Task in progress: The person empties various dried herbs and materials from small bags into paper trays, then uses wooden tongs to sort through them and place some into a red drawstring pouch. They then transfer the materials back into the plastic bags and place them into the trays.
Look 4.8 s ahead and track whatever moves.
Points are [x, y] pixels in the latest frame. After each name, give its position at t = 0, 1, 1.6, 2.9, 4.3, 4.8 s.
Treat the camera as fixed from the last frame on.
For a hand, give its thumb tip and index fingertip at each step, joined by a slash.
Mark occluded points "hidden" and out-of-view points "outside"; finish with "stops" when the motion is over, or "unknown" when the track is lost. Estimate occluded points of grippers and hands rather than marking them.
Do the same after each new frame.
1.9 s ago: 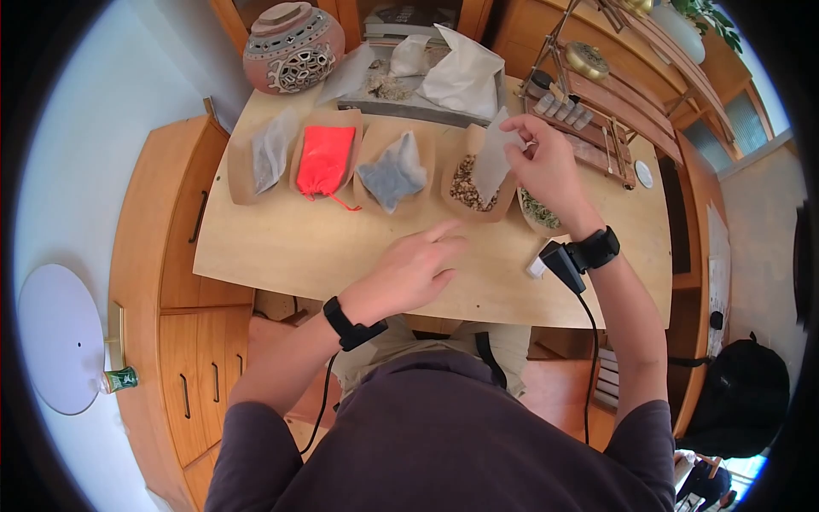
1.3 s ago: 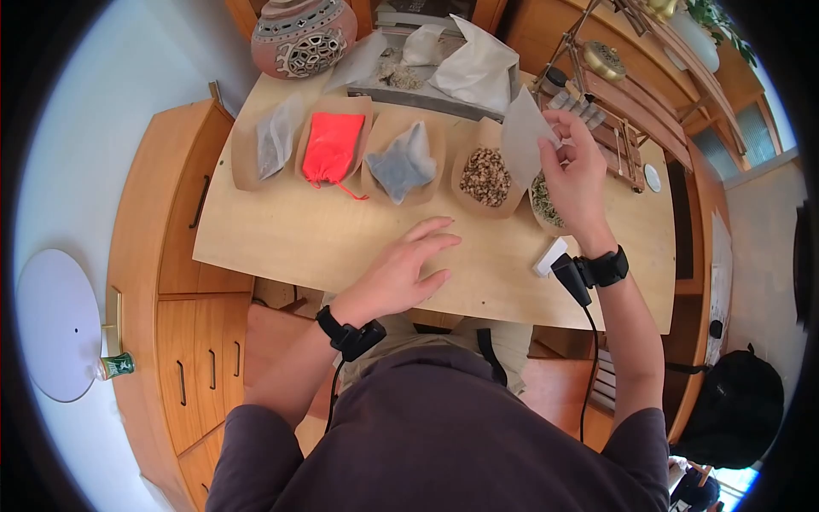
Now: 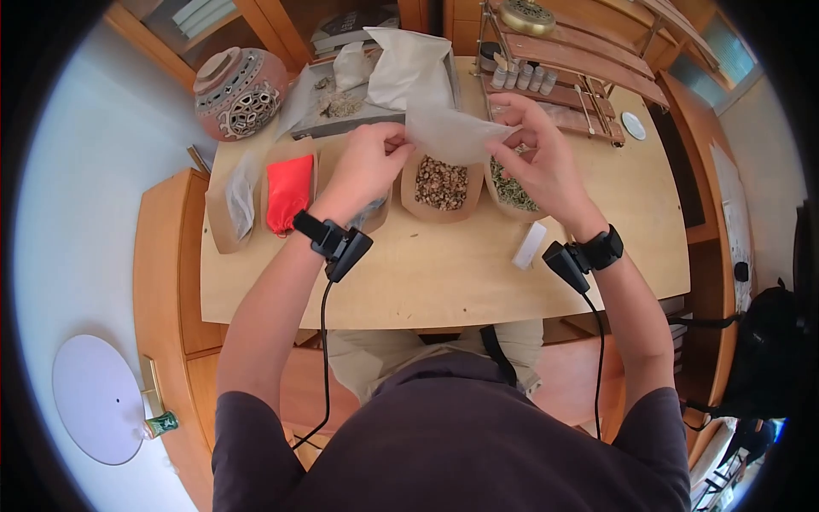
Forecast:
empty translucent white bag: [448, 125] [427, 121] [422, 121] [428, 121] [451, 121] [454, 134]
left hand: [413, 148]/[410, 139] [426, 172]/[426, 151] [431, 173]/[429, 159] [420, 170]/[415, 159] [409, 141]/[411, 139] [418, 144]/[417, 138]
right hand: [494, 144]/[493, 108] [486, 136]/[487, 129] [485, 134]/[476, 131] [478, 143]/[470, 149] [484, 161]/[484, 160] [486, 166]/[487, 164]

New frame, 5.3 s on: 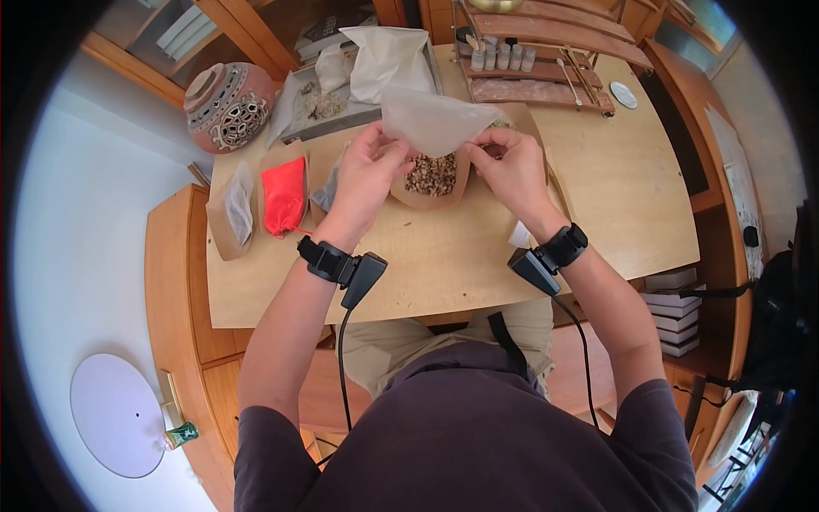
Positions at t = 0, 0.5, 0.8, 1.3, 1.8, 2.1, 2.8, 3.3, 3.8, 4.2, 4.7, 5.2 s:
empty translucent white bag: [435, 120] [427, 121] [340, 103] [263, 88] [267, 86] [275, 97] [286, 107] stops
translucent white bag for mixed herbs: [238, 205] [238, 205] [238, 205] [238, 205] [238, 205] [238, 205] [238, 205] [238, 205] [235, 196] [194, 206] [364, 226] [442, 236]
left hand: [404, 138]/[402, 125] [392, 148]/[393, 137] [313, 129]/[313, 131] [252, 104]/[244, 111] [258, 91]/[253, 89] [271, 78]/[270, 73] [322, 106]/[313, 91] [264, 207]/[246, 196] [239, 217]/[233, 221] [187, 226]/[188, 228] [331, 258]/[326, 253] [223, 252]/[205, 248]
right hand: [469, 148]/[472, 147] [480, 165]/[479, 149] [498, 232]/[495, 224] [492, 253]/[492, 242] [492, 251]/[491, 241] [492, 252]/[491, 243] [492, 249]/[489, 245] [489, 252]/[487, 250] [486, 254]/[484, 250] [483, 252]/[482, 249] [405, 244]/[389, 229] [479, 220]/[446, 209]

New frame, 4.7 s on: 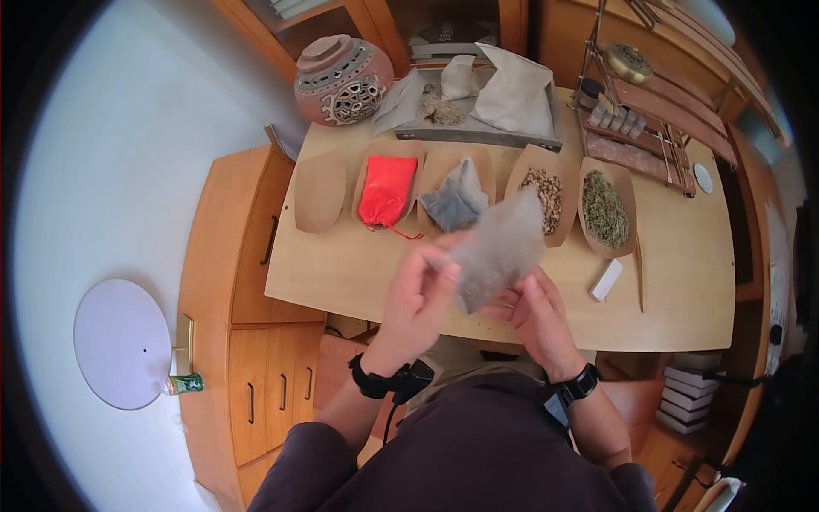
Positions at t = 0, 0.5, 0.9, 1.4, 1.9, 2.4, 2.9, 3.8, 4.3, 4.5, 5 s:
translucent white bag for mixed herbs: [499, 250] [549, 275] [554, 273] [558, 235] [551, 228] [507, 231] [488, 225] [470, 195] [460, 194] [467, 192] [490, 171]
brown paper tray: [320, 191] [320, 191] [321, 196] [356, 213] [488, 248] [485, 260] [479, 251] [476, 236] [469, 229] [466, 228] [479, 229]
left hand: [455, 269]/[450, 263] [308, 224]/[288, 214] [293, 228]/[296, 231] [342, 269]/[331, 252] [480, 308]/[450, 241] [491, 307]/[452, 243] [491, 301]/[447, 240] [484, 287]/[438, 229] [478, 285]/[432, 230] [476, 285]/[428, 230] [474, 288]/[437, 230]
right hand: [522, 275]/[503, 255] [582, 269]/[551, 250] [588, 268]/[554, 249] [592, 238]/[568, 214] [572, 222]/[571, 199] [529, 236]/[544, 193] [526, 214]/[522, 179] [533, 230]/[511, 196] [531, 236]/[519, 223] [540, 241]/[530, 230] [558, 253]/[558, 247]

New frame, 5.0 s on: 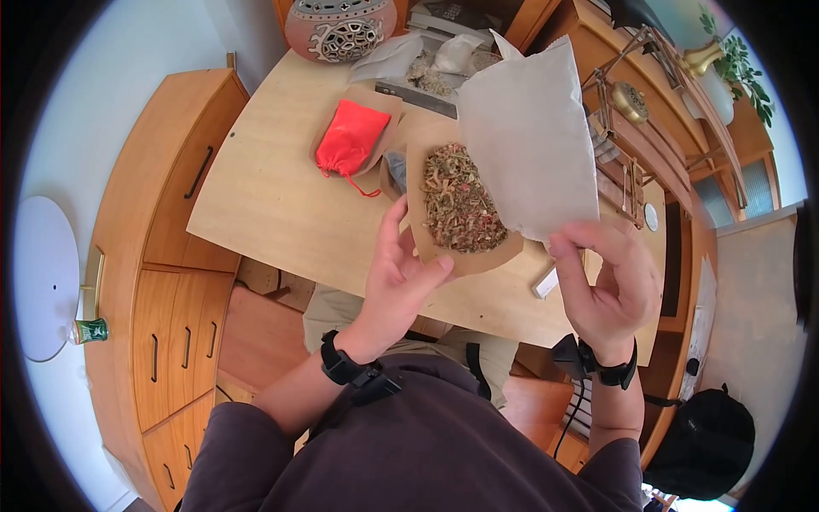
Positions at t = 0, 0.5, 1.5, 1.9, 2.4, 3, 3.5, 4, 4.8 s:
translucent white bag for mixed herbs: [531, 141] [558, 136] [517, 108] [437, 32] [395, 40] [390, 52] [395, 63] [399, 51] [397, 52]
brown paper tray: [458, 198] [416, 169] [288, 131] stops
left hand: [447, 257]/[412, 189] [404, 232]/[367, 170] [245, 145]/[251, 141] [230, 144]/[238, 137] [227, 141]/[234, 137] [229, 141]/[235, 139] [230, 141]/[235, 139] [230, 141]/[235, 138] [232, 142]/[236, 133]
right hand: [559, 238]/[572, 231] [582, 215]/[598, 202] [564, 150]/[568, 140] [497, 24]/[493, 15] [433, 12]/[433, 11] [409, 30]/[426, 11] [409, 40]/[417, 27] [429, 18]/[451, 11] [480, 286]/[478, 287]

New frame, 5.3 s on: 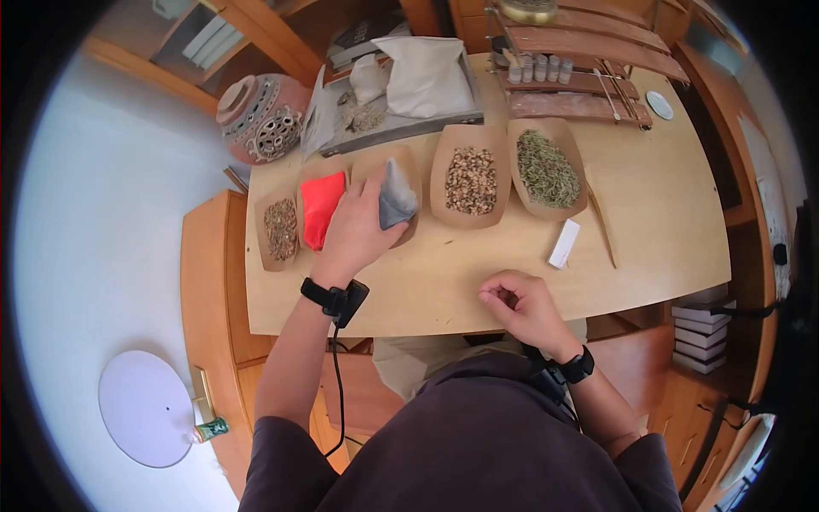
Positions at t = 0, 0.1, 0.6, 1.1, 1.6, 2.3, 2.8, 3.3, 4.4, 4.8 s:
long translucent bag for black sticks: [395, 196] [397, 193] [376, 219] [415, 263] [432, 250] [435, 268] [446, 265] [408, 191] [315, 185] [314, 155]
left hand: [399, 222]/[382, 169] [398, 218]/[384, 163] [383, 255]/[369, 188] [384, 252]/[406, 208] [332, 240]/[354, 221] [389, 287]/[396, 270] [394, 291]/[401, 265] [389, 262]/[381, 248] [376, 261]/[373, 254] [378, 261]/[374, 253]
right hand: [485, 297]/[484, 296] [485, 297]/[485, 294] [475, 299]/[474, 294] [456, 271]/[447, 247] [495, 256]/[485, 232] [494, 262]/[483, 241] [509, 244]/[495, 233] [430, 151]/[439, 152] [306, 145]/[311, 137] [300, 103]/[310, 86]

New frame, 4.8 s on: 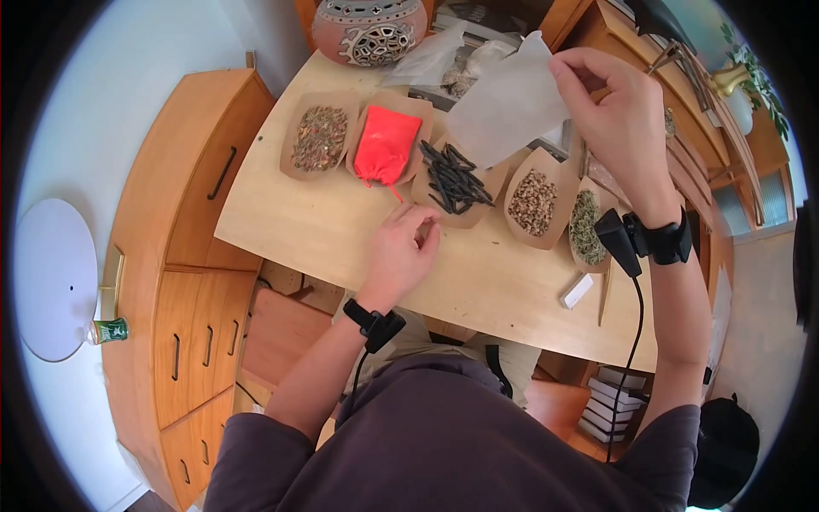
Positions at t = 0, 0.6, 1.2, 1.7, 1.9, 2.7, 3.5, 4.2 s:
long translucent bag for black sticks: [508, 105] [632, 216] [725, 198] [724, 211] stops
bunch of black dried sticks: [453, 178] [453, 178] [453, 178] [453, 178] [453, 178] [467, 185] [483, 180] [469, 178]
left hand: [435, 227]/[436, 217] [429, 229]/[435, 220] [431, 229]/[436, 219] [425, 230]/[436, 213] [450, 178]/[469, 159] [458, 165]/[466, 157] [479, 197]/[498, 194] [381, 178]/[394, 162]
right hand: [559, 66]/[562, 60] [665, 229]/[658, 224] [725, 235]/[720, 238] [640, 308]/[635, 309] [590, 318]/[587, 324] [584, 313]/[583, 321] stops

